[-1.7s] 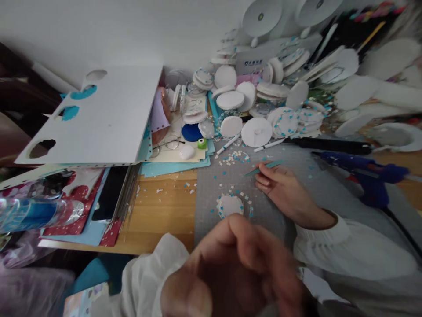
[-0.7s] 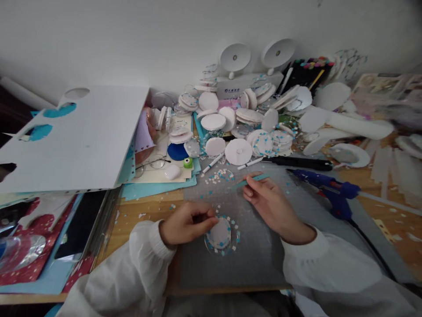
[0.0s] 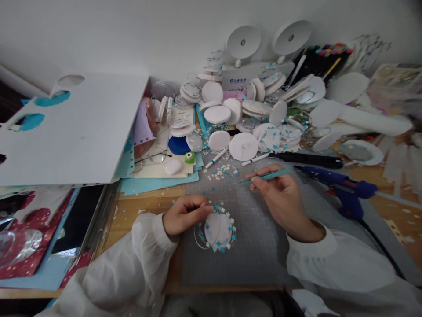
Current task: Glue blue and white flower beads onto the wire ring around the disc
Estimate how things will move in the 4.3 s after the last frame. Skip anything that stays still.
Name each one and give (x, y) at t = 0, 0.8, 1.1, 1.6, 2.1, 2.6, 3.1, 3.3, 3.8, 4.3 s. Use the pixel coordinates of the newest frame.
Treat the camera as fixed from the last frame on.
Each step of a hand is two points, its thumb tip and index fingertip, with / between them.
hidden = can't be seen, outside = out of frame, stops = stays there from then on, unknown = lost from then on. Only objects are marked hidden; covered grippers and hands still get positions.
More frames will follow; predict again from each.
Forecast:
teal tweezers: (266, 176) (249, 189) (262, 182) (260, 180) (261, 181) (249, 201) (263, 185) (256, 180) (260, 182) (251, 196)
left hand: (214, 207)/(197, 220) (216, 210)/(198, 222) (219, 217)/(200, 224) (216, 210)/(218, 217) (208, 193)/(213, 201) (215, 200)/(216, 196) (208, 190)/(207, 200) (208, 190)/(208, 199) (209, 193)/(213, 193) (213, 198)/(217, 195)
right hand: (254, 179)/(259, 174) (236, 194)/(242, 190) (246, 183)/(255, 182) (246, 178)/(250, 180) (248, 179)/(252, 181) (237, 204)/(241, 205) (248, 182)/(251, 184) (245, 179)/(245, 180) (247, 179)/(250, 180) (240, 198)/(248, 199)

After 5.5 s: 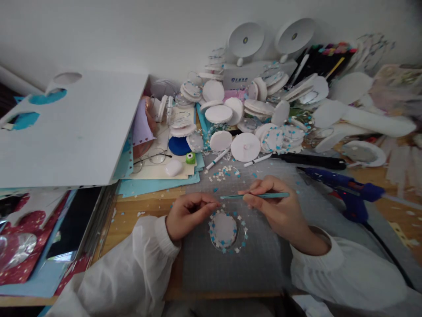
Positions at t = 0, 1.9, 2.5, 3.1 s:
teal tweezers: (256, 196) (196, 238) stops
blue hot glue gun: (347, 188) hidden (267, 181) (264, 185)
left hand: (218, 204)/(221, 208) (212, 205)/(205, 222) (213, 208)/(204, 229) (215, 208)/(204, 228)

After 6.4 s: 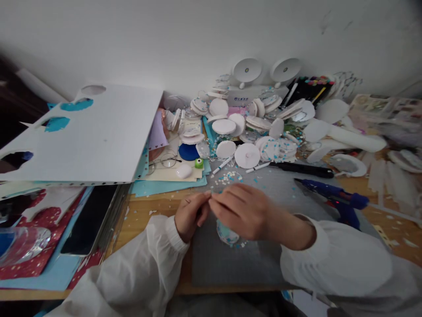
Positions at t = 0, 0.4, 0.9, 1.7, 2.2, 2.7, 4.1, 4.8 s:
teal tweezers: (225, 213) (279, 179) (259, 194) (256, 194) (255, 194) (254, 194) (277, 178) (254, 205)
white disc with beaded wire ring: (228, 232) (228, 232) (230, 232) (231, 229) (231, 229) (232, 227) (233, 230) (231, 220)
left hand: (209, 190)/(206, 216) (228, 207)/(223, 211) (229, 213)/(226, 219) (228, 213)/(225, 219) (228, 213)/(225, 219) (228, 212)/(225, 219) (230, 215)/(227, 218) (227, 207)/(221, 209)
right hand: (220, 211)/(216, 209) (268, 181)/(268, 180) (254, 193)/(254, 195) (250, 194)/(250, 196) (250, 193)/(249, 196) (250, 192)/(248, 195) (269, 177)/(272, 176) (247, 213)/(251, 208)

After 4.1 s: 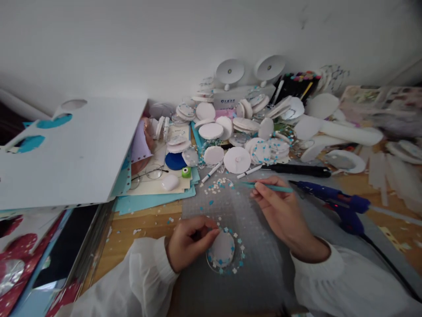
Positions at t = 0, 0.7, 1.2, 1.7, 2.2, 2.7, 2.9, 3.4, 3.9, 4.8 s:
teal tweezers: (266, 187) (241, 221) (241, 225) (270, 204) (243, 227) (243, 231) (242, 233) (233, 244) (244, 250) (243, 248)
white disc with beaded wire ring: (223, 248) (215, 242) stops
left hand: (219, 232)/(218, 234) (211, 225)/(208, 226) (210, 225)/(203, 231) (189, 202)/(185, 219) (211, 227)/(213, 226) (209, 226)/(206, 230) (208, 229)/(203, 232) (209, 232)/(209, 232) (209, 232)/(206, 234) (208, 235)/(204, 237)
right hand: (257, 186)/(261, 184) (234, 231)/(237, 225) (232, 235)/(235, 231) (255, 209)/(260, 204) (238, 236)/(240, 229) (233, 239)/(235, 236) (233, 241)/(234, 238) (238, 253)/(232, 253) (236, 255)/(232, 248) (236, 255)/(235, 249)

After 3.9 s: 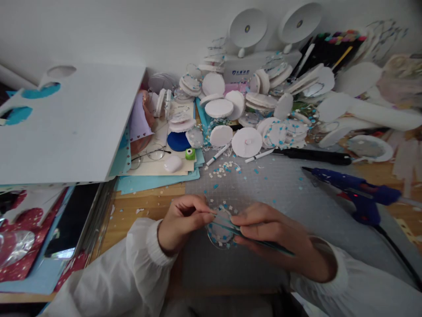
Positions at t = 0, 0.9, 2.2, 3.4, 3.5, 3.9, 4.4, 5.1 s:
teal tweezers: (253, 237) (252, 235) (253, 199) (258, 183) (268, 193) (269, 182) (262, 186) (253, 184)
left hand: (214, 217)/(210, 219) (213, 219)/(208, 221) (134, 164)/(134, 178) (218, 211)/(202, 228) (217, 206)/(199, 224) (218, 206)/(199, 221) (222, 210)/(201, 226) (209, 191)/(210, 204)
right hand: (243, 240)/(241, 236) (243, 241)/(243, 237) (236, 218)/(244, 219) (244, 189)/(236, 203) (255, 173)/(243, 187) (265, 168)/(254, 184) (245, 184)/(247, 181) (241, 183)/(243, 182)

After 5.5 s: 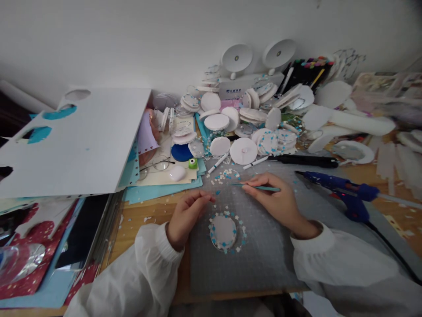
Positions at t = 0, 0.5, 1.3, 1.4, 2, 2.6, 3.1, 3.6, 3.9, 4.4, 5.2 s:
teal tweezers: (257, 187) (257, 186) (255, 187) (255, 188) (257, 190) (252, 203) (252, 200) (250, 201) (250, 203) (257, 196) (239, 218)
left hand: (212, 196)/(214, 202) (220, 203)/(222, 204) (219, 204)/(222, 205) (219, 204)/(222, 205) (217, 203)/(220, 203) (219, 208)/(220, 207) (220, 208)/(219, 211) (221, 209)/(220, 211) (222, 209)/(219, 211) (215, 212)/(204, 226) (216, 212)/(216, 233)
right hand: (244, 188)/(249, 188) (246, 187)/(249, 187) (245, 188)/(247, 188) (244, 189)/(246, 189) (246, 189)/(251, 190) (244, 203)/(252, 204) (245, 201)/(252, 202) (244, 200)/(252, 202) (244, 203)/(251, 205) (251, 194)/(258, 197) (249, 230)/(241, 233)

